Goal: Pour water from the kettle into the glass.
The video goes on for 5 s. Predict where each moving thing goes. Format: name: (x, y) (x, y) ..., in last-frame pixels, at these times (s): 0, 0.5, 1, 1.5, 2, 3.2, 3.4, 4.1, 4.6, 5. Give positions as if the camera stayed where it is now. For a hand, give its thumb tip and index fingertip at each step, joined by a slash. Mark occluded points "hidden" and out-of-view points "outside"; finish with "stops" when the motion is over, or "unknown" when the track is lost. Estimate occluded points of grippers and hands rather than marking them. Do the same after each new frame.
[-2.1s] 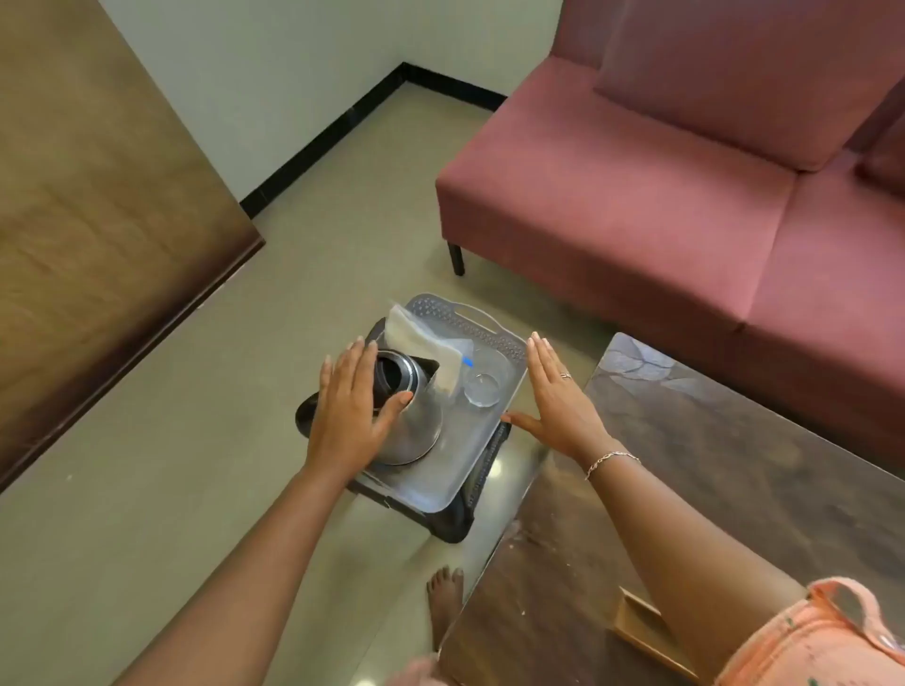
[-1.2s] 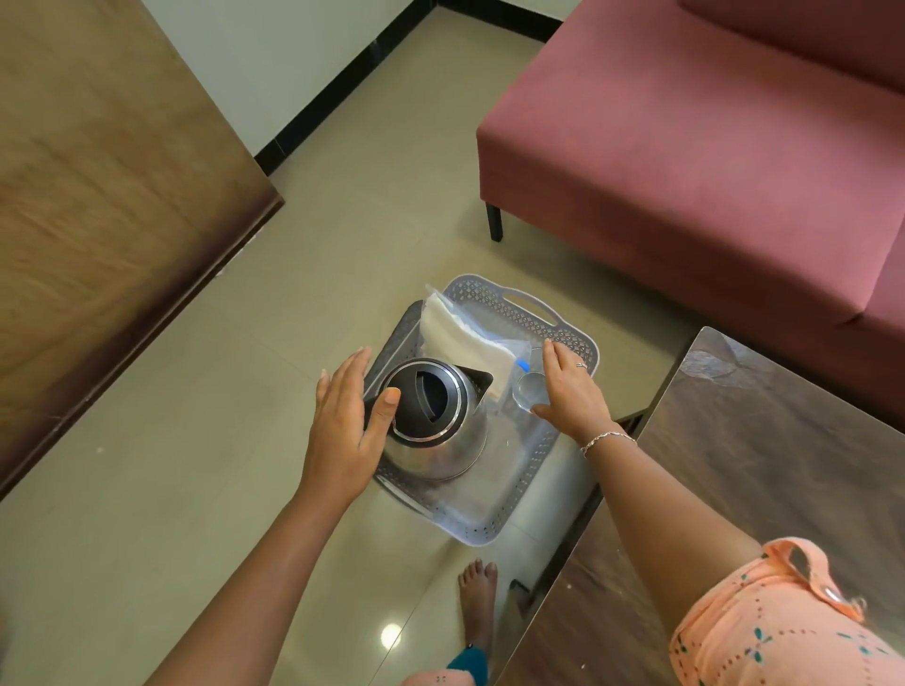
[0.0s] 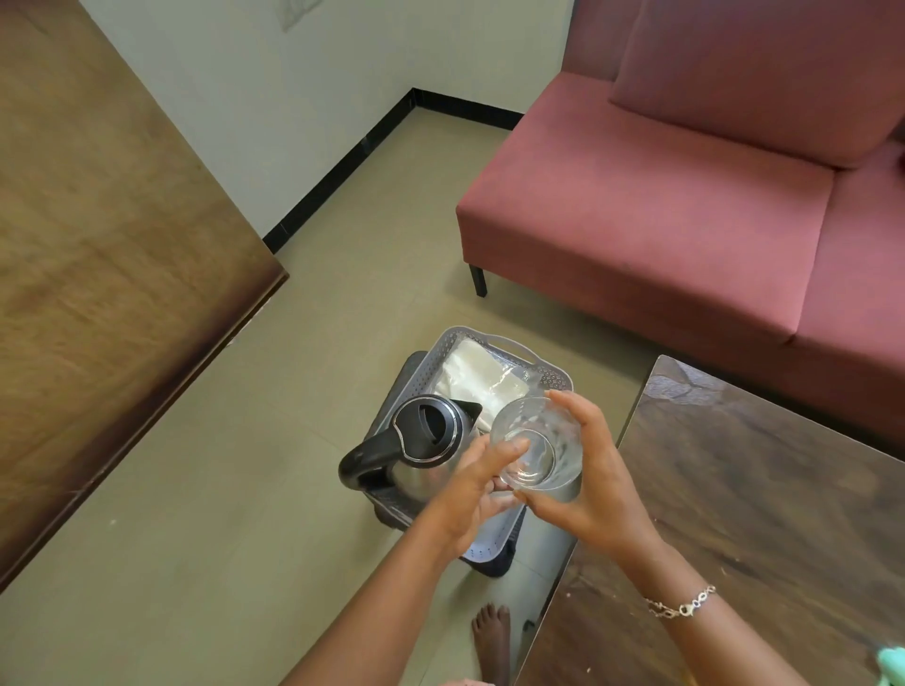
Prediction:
stainless steel kettle: (427, 447) (427, 447) (434, 451) (440, 445) (504, 447) outside outside outside outside outside
clear drinking glass: (536, 444) (559, 458) (584, 471) (615, 487) (748, 538) outside outside outside outside outside
left hand: (531, 453)/(533, 439) (506, 441)/(507, 428) (390, 486)/(379, 445) (385, 477)/(389, 447) (439, 457)/(447, 427) outside outside outside outside outside
right hand: (514, 490)/(545, 391) (523, 511)/(565, 415) (550, 524)/(592, 428) (577, 537)/(626, 441) (714, 614)/(786, 498) outside outside outside outside outside

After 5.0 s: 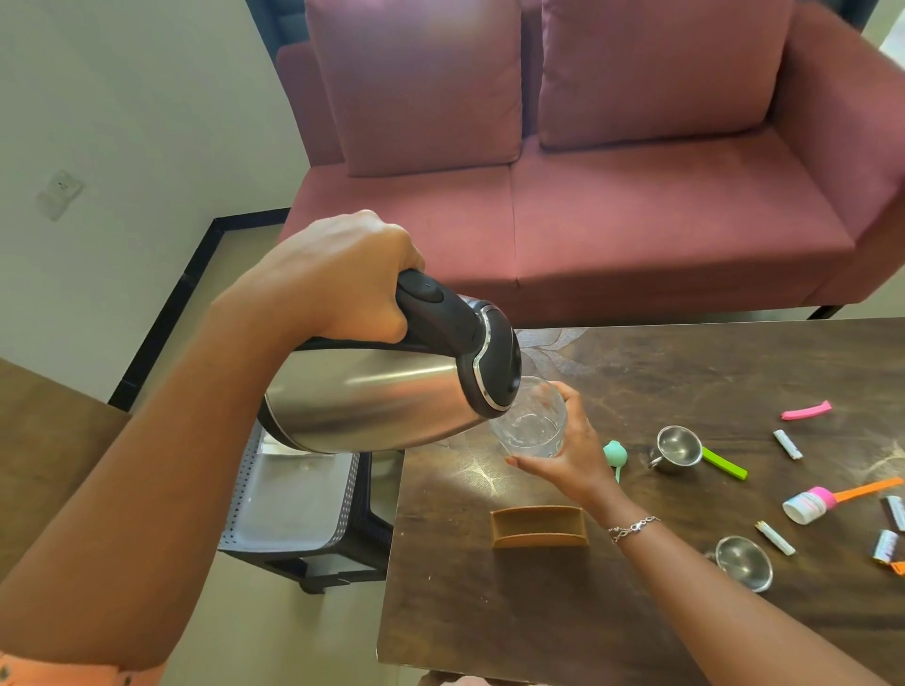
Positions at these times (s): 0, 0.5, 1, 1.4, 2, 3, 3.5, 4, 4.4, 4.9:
left hand: (376, 308)/(377, 307) (378, 311)/(374, 305) (382, 312)/(378, 306) (388, 311)/(382, 308) (387, 297)/(389, 294) (389, 291)/(389, 286) (391, 302)/(388, 297) (396, 308)/(394, 302) stops
right hand: (504, 459)/(539, 385) (510, 461)/(544, 389) (515, 465)/(552, 392) (517, 467)/(555, 394) (519, 458)/(557, 387) (517, 458)/(556, 387) (514, 461)/(555, 389) (515, 467)/(553, 394) stops

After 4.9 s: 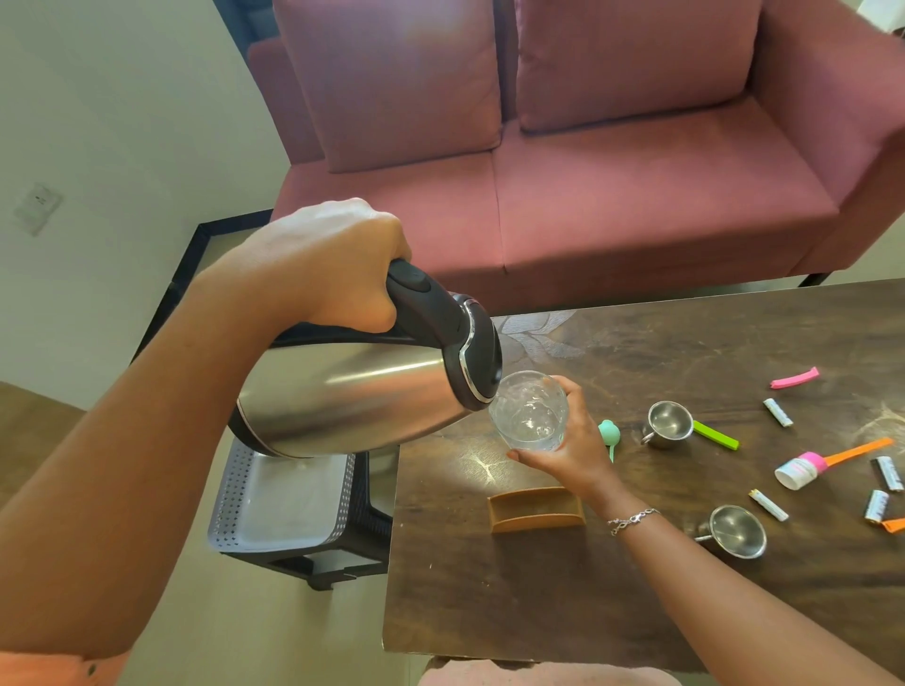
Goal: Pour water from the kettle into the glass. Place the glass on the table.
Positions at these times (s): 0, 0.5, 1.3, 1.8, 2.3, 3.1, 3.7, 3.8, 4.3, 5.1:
stainless steel kettle: (366, 378) (366, 385) (351, 415) (288, 460) (253, 477) (261, 478) (267, 478) (262, 477) (253, 486) (253, 486)
clear drinking glass: (529, 412) (522, 405) (485, 399) (411, 414) (324, 418) (300, 416) (304, 410) (307, 408) (343, 413) (518, 408)
left hand: (359, 297)/(359, 294) (339, 307)/(338, 302) (246, 406)/(251, 385) (189, 484)/(191, 459) (191, 523)/(175, 511) (222, 512)/(210, 513) (237, 511)/(213, 515) (234, 501)/(194, 514) (314, 410)/(338, 413) (513, 423)/(514, 423)
right hand: (506, 454)/(541, 379) (498, 449)/(533, 372) (460, 447)/(490, 368) (391, 467)/(416, 383) (303, 465)/(339, 387) (283, 466)/(314, 388) (294, 456)/(314, 380) (297, 454)/(315, 378) (322, 455)/(359, 383) (509, 444)/(522, 362)

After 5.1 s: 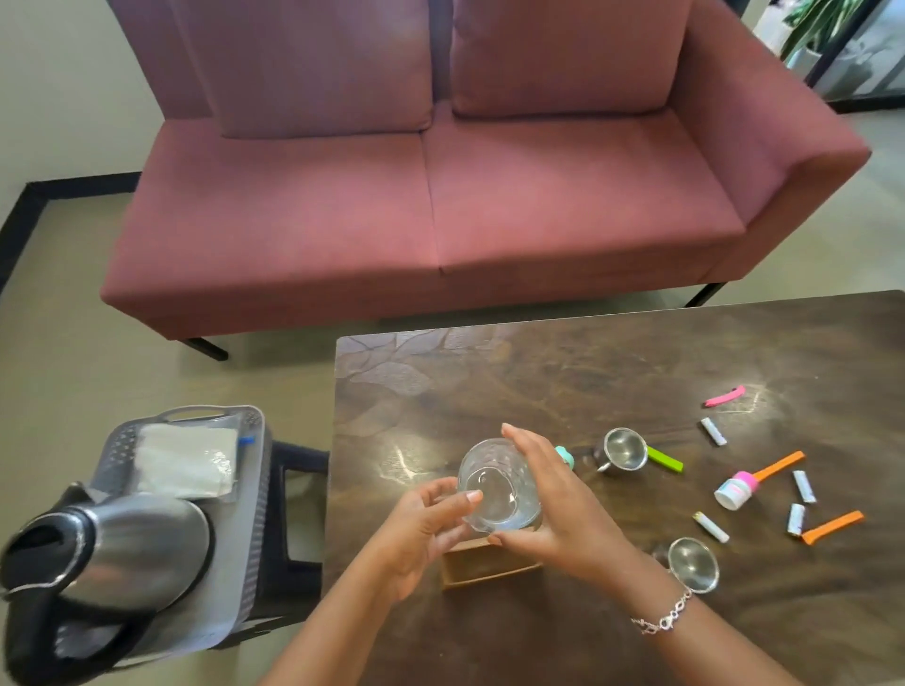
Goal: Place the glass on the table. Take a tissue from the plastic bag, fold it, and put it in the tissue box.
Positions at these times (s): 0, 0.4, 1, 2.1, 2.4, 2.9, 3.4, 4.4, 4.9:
clear drinking glass: (499, 485) (550, 434) (561, 379) (572, 380) stops
clear zip bag of tissues: (188, 460) (188, 460) (188, 460) (188, 460) (188, 460) (188, 460) (188, 460) (157, 455) (131, 437)
left hand: (489, 499)/(481, 486) (557, 451)/(522, 432) (538, 506)/(497, 435) (413, 514)/(375, 468) (323, 512)/(285, 474) (223, 467)/(191, 455) (191, 453)/(191, 463) (166, 443)/(194, 454) (89, 417)/(116, 436)
right hand: (489, 532)/(499, 422) (554, 466)/(550, 390) (563, 404)/(567, 355) (508, 480)/(505, 429) (403, 473)/(400, 436) (237, 433)/(232, 424) (234, 437)/(230, 424) (212, 444)/(225, 428) (141, 460)/(138, 447)

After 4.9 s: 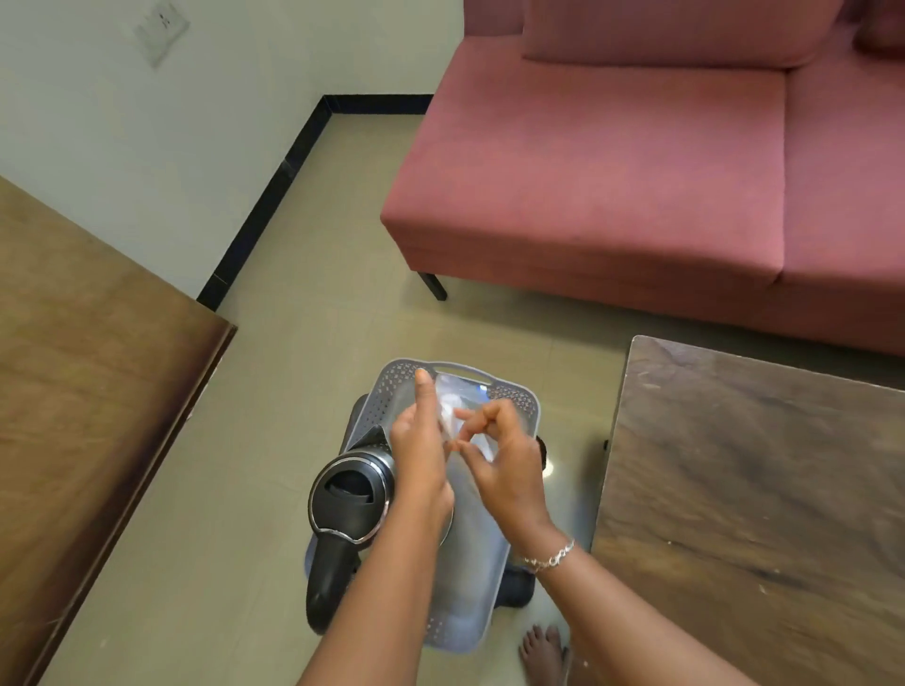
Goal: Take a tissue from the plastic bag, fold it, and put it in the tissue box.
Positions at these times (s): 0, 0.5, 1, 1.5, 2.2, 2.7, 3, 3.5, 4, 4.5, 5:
clear zip bag of tissues: (452, 407) (654, 461) outside outside outside outside outside outside outside outside outside
left hand: (427, 373)/(444, 403) (648, 536)/(674, 496) outside unknown
right hand: (459, 438)/(474, 432) (723, 644)/(735, 661) outside outside unknown

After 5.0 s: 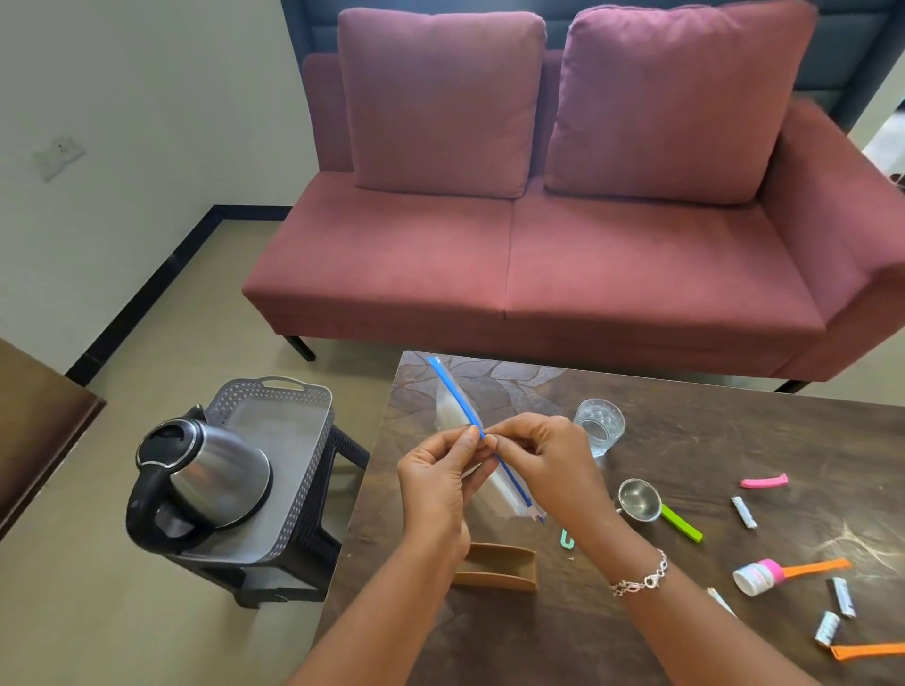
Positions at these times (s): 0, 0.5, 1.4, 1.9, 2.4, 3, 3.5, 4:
clear zip bag of tissues: (477, 436) (478, 455) (481, 438) (477, 455) (499, 472) (511, 509) (495, 529) (497, 519)
left hand: (475, 431)/(484, 430) (472, 440)/(484, 439) (436, 421)/(437, 433) (450, 425)/(448, 440) (474, 441)/(468, 462) (486, 458)/(482, 475) (480, 460)/(474, 476) (470, 442)/(475, 451)
right hand: (488, 433)/(476, 429) (483, 443)/(474, 440) (520, 456)/(520, 465) (517, 463)/(513, 481) (513, 495)/(503, 487) (478, 533)/(470, 528) (510, 491)/(503, 509) (524, 453)/(518, 463)

